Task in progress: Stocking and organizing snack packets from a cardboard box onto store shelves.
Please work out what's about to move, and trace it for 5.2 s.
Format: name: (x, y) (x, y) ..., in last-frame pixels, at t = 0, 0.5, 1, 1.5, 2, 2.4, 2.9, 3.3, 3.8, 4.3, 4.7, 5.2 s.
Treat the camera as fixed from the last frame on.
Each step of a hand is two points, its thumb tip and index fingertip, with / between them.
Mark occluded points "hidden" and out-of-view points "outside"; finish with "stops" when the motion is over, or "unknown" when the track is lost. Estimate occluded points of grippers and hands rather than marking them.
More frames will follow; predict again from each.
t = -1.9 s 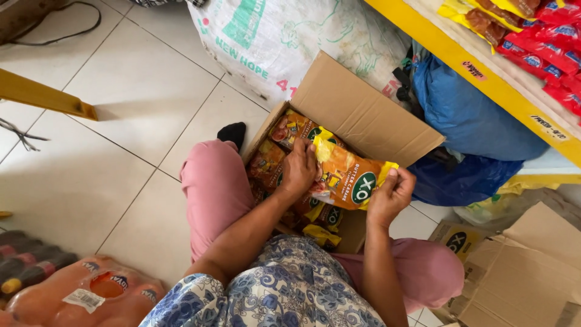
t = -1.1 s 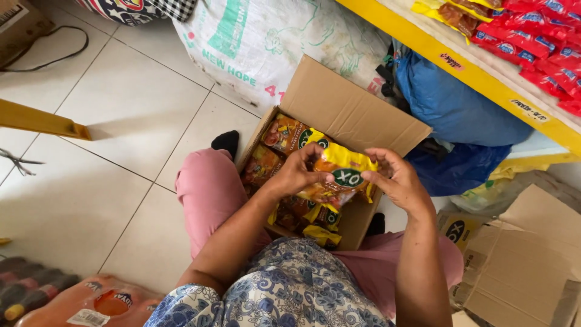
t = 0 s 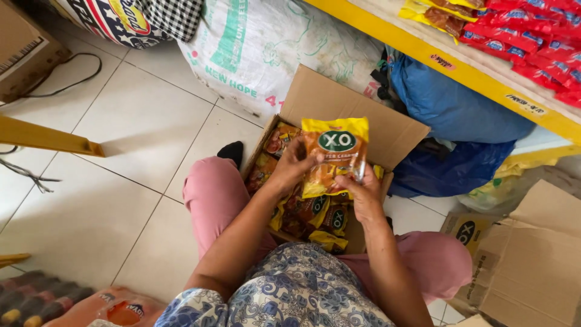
yellow and brown X.O candy packet: (334, 156) (333, 143) (343, 166) (335, 162) (340, 174) (334, 161) (335, 177) (345, 173) (349, 176) (343, 170) (347, 173) (345, 178)
left hand: (321, 155)/(316, 138) (324, 166)/(326, 152) (321, 167)/(315, 136) (321, 163)/(322, 159) (319, 172)/(305, 124) (328, 173)/(329, 154) (326, 186)/(338, 137) (327, 180)/(323, 171) (332, 185)/(336, 164) (334, 168)/(333, 155) (336, 168)/(332, 153) (330, 153)/(335, 155)
right hand: (339, 179)/(345, 159) (347, 180)/(351, 163) (344, 190)/(352, 172) (351, 183)/(353, 167) (347, 195)/(355, 168) (339, 191)/(345, 168) (336, 194)/(343, 179) (353, 187)/(373, 164) (356, 179)/(385, 150) (337, 182)/(342, 161) (338, 183)/(347, 163) (348, 187)/(349, 167)

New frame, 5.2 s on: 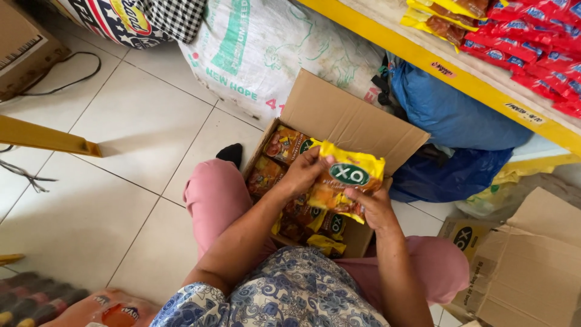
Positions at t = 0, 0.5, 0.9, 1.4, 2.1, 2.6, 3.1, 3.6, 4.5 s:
yellow and brown X.O candy packet: (346, 182) (351, 175) (355, 175) (342, 176) (346, 174) (353, 162) (370, 150) (383, 92) outside
left hand: (330, 157)/(336, 159) (340, 187)/(340, 175) (337, 183)/(334, 166) (337, 165)/(339, 151) (346, 153)/(348, 146) (342, 114)/(348, 119) (350, 155)/(355, 141) (367, 94)/(362, 77) outside
right hand: (349, 191)/(350, 171) (352, 190)/(354, 170) (354, 183)/(357, 169) (352, 181)/(356, 162) (396, 157)/(385, 150) (408, 143)/(396, 132) (423, 134)/(409, 123) (391, 132)/(394, 115) outside

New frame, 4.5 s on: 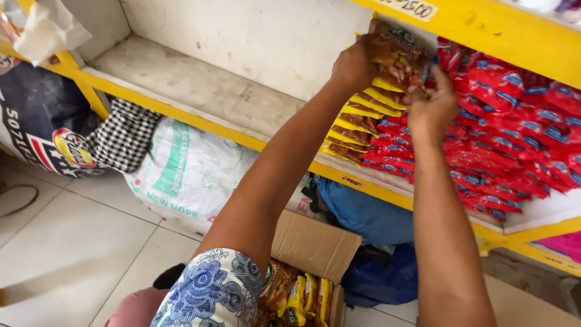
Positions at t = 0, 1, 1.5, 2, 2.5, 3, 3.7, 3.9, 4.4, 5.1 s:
yellow and brown X.O candy packet: (397, 55) (405, 58) (397, 78) hidden hidden hidden hidden hidden hidden hidden
left hand: (381, 67)/(372, 32) (382, 79)/(372, 46) (297, 283)/(300, 271) outside outside outside outside/(286, 318) (287, 324)/(289, 312) (280, 307)/(283, 300) (282, 315)/(282, 306)
right hand: (412, 89)/(428, 69) (434, 126)/(440, 105) (333, 293)/(328, 284) outside outside outside (309, 322)/(307, 316) (319, 309)/(317, 302) stops

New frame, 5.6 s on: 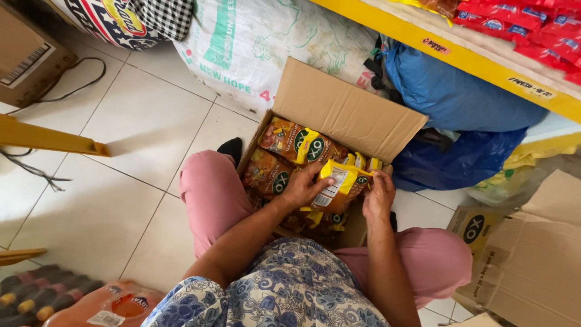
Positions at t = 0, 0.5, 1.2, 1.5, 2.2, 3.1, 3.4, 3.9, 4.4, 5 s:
yellow and brown X.O candy packet: (340, 187) (337, 173) (350, 169) (342, 176) (340, 176) (326, 164) (344, 171) (340, 177) (331, 182) (331, 162)
left hand: (332, 181)/(328, 174) (323, 185)/(329, 179) (313, 156)/(317, 163) (330, 173)/(325, 162) (326, 171)/(322, 153) (301, 151)/(298, 155) (319, 173)/(312, 171) (326, 187)/(324, 166) (324, 176)/(321, 168) (321, 171)/(314, 153)
right hand: (376, 173)/(375, 171) (361, 174)/(346, 172) (374, 177)/(370, 171) (366, 173)/(361, 171) (368, 171)/(363, 165) (347, 181)/(324, 186) (351, 178)/(338, 170) (341, 190)/(344, 170) (349, 177)/(340, 172) (345, 180)/(344, 167)

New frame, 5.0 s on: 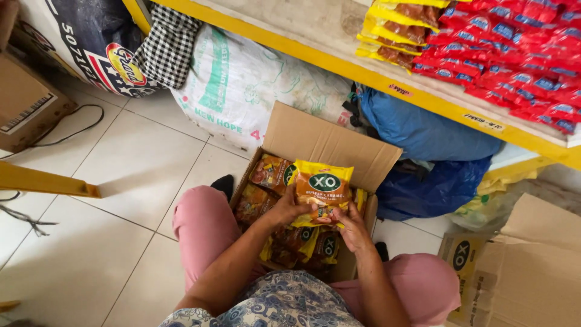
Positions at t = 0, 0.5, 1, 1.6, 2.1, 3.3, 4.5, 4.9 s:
yellow and brown X.O candy packet: (322, 193) (348, 138) outside outside outside outside hidden hidden
left hand: (313, 202)/(306, 185) (334, 142)/(330, 123) outside outside outside (349, 91)/(345, 71) (303, 252)/(305, 240) (299, 251)/(300, 243)
right hand: (336, 210)/(335, 198) (367, 158)/(365, 145) outside outside outside outside (312, 238)/(318, 232) (318, 232)/(319, 235)

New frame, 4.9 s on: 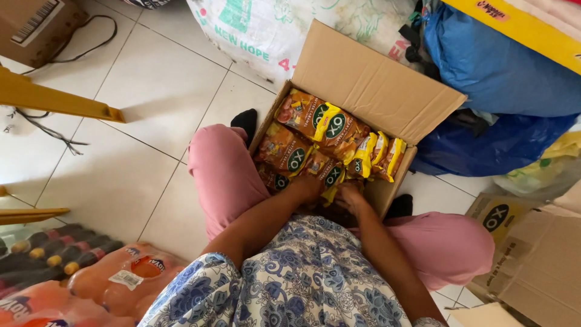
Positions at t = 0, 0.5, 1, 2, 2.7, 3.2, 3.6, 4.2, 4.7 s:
yellow and brown X.O candy packet: (324, 171) (322, 174) (321, 180) (348, 187) (346, 175) (377, 156) (374, 136) (363, 137) (385, 137)
left hand: (315, 203)/(316, 194) (323, 187)/(319, 184) (322, 180)/(326, 172) (341, 160)/(342, 159) (331, 140)/(328, 137) (345, 171)/(343, 155) (338, 157)/(328, 140) (337, 156)/(336, 147) (331, 149)/(332, 145)
right hand: (334, 184)/(334, 187) (336, 185)/(335, 186) (336, 182)/(334, 181) (374, 170)/(373, 168) (334, 180)/(336, 163) (376, 166)/(364, 151) (365, 167)/(355, 147) (356, 161)/(341, 147) (371, 158)/(365, 142)

